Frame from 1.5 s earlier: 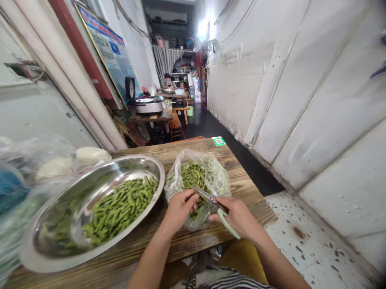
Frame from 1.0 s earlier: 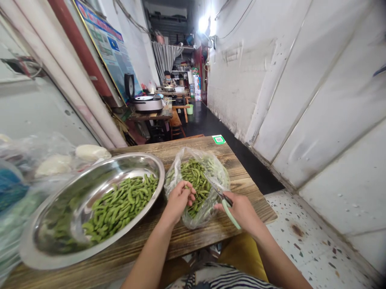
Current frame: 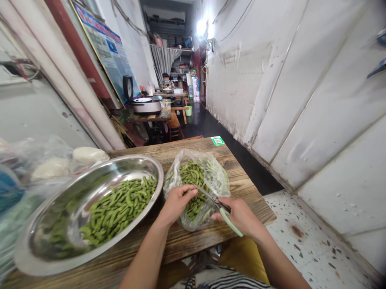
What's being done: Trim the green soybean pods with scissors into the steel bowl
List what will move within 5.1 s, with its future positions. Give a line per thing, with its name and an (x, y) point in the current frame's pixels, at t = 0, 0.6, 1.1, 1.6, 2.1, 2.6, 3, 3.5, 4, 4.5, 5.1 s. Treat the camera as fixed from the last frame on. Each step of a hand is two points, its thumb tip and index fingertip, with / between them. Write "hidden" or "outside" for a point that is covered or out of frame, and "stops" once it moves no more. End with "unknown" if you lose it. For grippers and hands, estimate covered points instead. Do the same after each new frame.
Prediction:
green soybean pod: (189, 191) (189, 196) (189, 189) (193, 191) (193, 192) (196, 194) (165, 186) hidden hidden hidden hidden
left hand: (198, 190)/(199, 192) (198, 197)/(199, 199) (194, 189)/(194, 187) (194, 191)/(192, 189) (194, 193)/(191, 190) (197, 196)/(193, 194) (164, 189)/(160, 186) (203, 199)/(207, 199) (203, 201)/(205, 199) (197, 188)/(199, 185) (197, 193)/(198, 192)

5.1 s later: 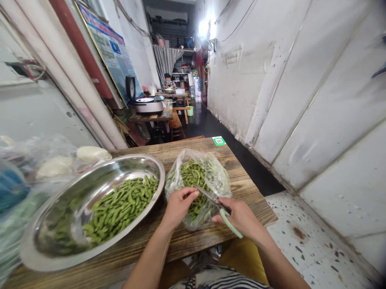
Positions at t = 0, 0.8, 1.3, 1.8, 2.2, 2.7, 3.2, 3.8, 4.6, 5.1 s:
green soybean pod: (189, 194) (191, 191) (195, 189) (195, 193) hidden hidden hidden hidden hidden hidden
left hand: (198, 192)/(199, 192) (194, 189)/(193, 189) (198, 190)/(195, 185) (196, 194)/(194, 190) (163, 189)/(163, 184) (199, 205)/(199, 207) (191, 192)/(192, 193) (194, 195)/(191, 193) (193, 195)/(194, 200) (193, 199)/(197, 205)
right hand: (213, 218)/(218, 211) (214, 213)/(220, 212) (209, 218)/(214, 208) (210, 214)/(215, 214) (214, 209)/(220, 208) (214, 210)/(219, 207) (209, 217)/(213, 210) (207, 217)/(216, 219) (208, 224)/(214, 213) (208, 227)/(215, 218)

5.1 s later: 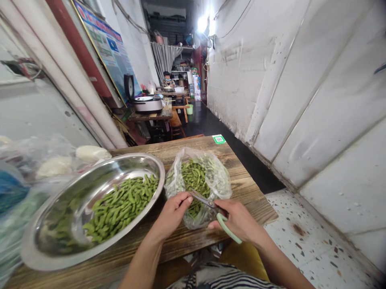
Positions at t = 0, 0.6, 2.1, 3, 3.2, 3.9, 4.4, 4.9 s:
scissors with pale green handles: (216, 210) (218, 207) (220, 202) (220, 207) (219, 205) (217, 208) (221, 203) (219, 205)
small bunch of green soybean pods: hidden hidden (192, 192) (183, 194) (186, 189) (188, 200) hidden hidden
left hand: (194, 198)/(197, 203) (192, 195)/(193, 196) (199, 189)/(195, 200) (196, 192)/(195, 194) (192, 188)/(194, 188) (198, 196)/(199, 204) (141, 183)/(124, 172) (189, 196)/(188, 199)
right hand: (209, 225)/(216, 216) (210, 216)/(218, 215) (214, 211)/(217, 200) (212, 219)/(220, 214) (212, 215)/(218, 209) (210, 218)/(218, 215) (215, 212)/(223, 211) (216, 214)/(221, 210)

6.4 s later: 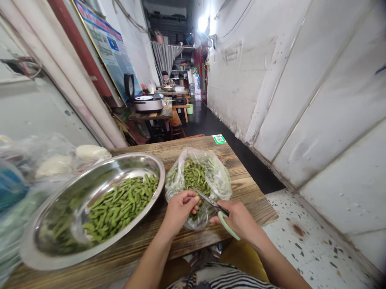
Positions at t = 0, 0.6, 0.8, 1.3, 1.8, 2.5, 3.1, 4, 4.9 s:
left hand: (201, 196)/(198, 197) (198, 193)/(192, 194) (200, 194)/(194, 195) (179, 197)/(185, 193) (192, 194)/(194, 190) (193, 191)/(195, 189) (193, 190)/(195, 191) (196, 190)/(195, 192) (198, 194)/(198, 189)
right hand: (212, 216)/(219, 216) (209, 220)/(212, 209) (208, 218)/(215, 217) (211, 210)/(219, 209) (213, 213)/(220, 211) (213, 213)/(216, 206) (209, 220)/(211, 212) (207, 219)/(214, 221) (212, 217)/(213, 206)

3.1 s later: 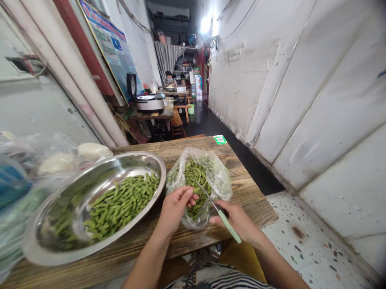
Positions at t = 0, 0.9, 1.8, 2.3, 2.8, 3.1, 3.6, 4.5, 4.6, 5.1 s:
scissors with pale green handles: (219, 210) (217, 212) (219, 208) (218, 210) (223, 203) (221, 204) (220, 206) stops
green soybean pod: (195, 190) (190, 191) (194, 195) (192, 198) hidden hidden hidden hidden hidden hidden
left hand: (194, 190)/(196, 191) (197, 189)/(196, 191) (198, 194)/(198, 189) (197, 197)/(198, 191) (158, 184)/(154, 174) (195, 193)/(199, 193) (198, 191)/(198, 189) (200, 192)/(196, 190) (197, 189)/(194, 188) (198, 190)/(193, 192)
right hand: (210, 220)/(211, 212) (208, 219)/(214, 222) (213, 217)/(214, 206) (211, 219)/(219, 220) (215, 211)/(220, 208) (214, 214)/(219, 210) (214, 215)/(219, 211) (215, 214)/(221, 213) (214, 214)/(218, 209) (211, 218)/(213, 207)

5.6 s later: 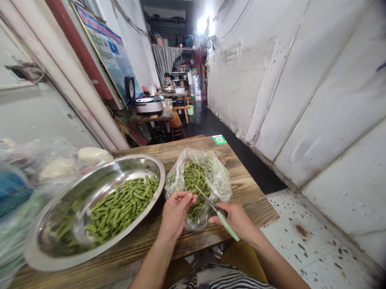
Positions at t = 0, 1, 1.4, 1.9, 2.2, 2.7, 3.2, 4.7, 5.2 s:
left hand: (192, 193)/(188, 194) (194, 194)/(196, 192) (196, 195)/(194, 193) (198, 197)/(195, 195) (194, 191)/(192, 190) (200, 195)/(197, 198) (197, 193)/(197, 189) (200, 191)/(200, 191) (201, 194)/(200, 196)
right hand: (209, 219)/(217, 220) (211, 219)/(217, 214) (210, 221)/(215, 212) (209, 219)/(217, 218) (208, 220)/(212, 210) (206, 222)/(211, 218) (212, 213)/(220, 212) (212, 215)/(218, 209) (211, 216)/(219, 215)

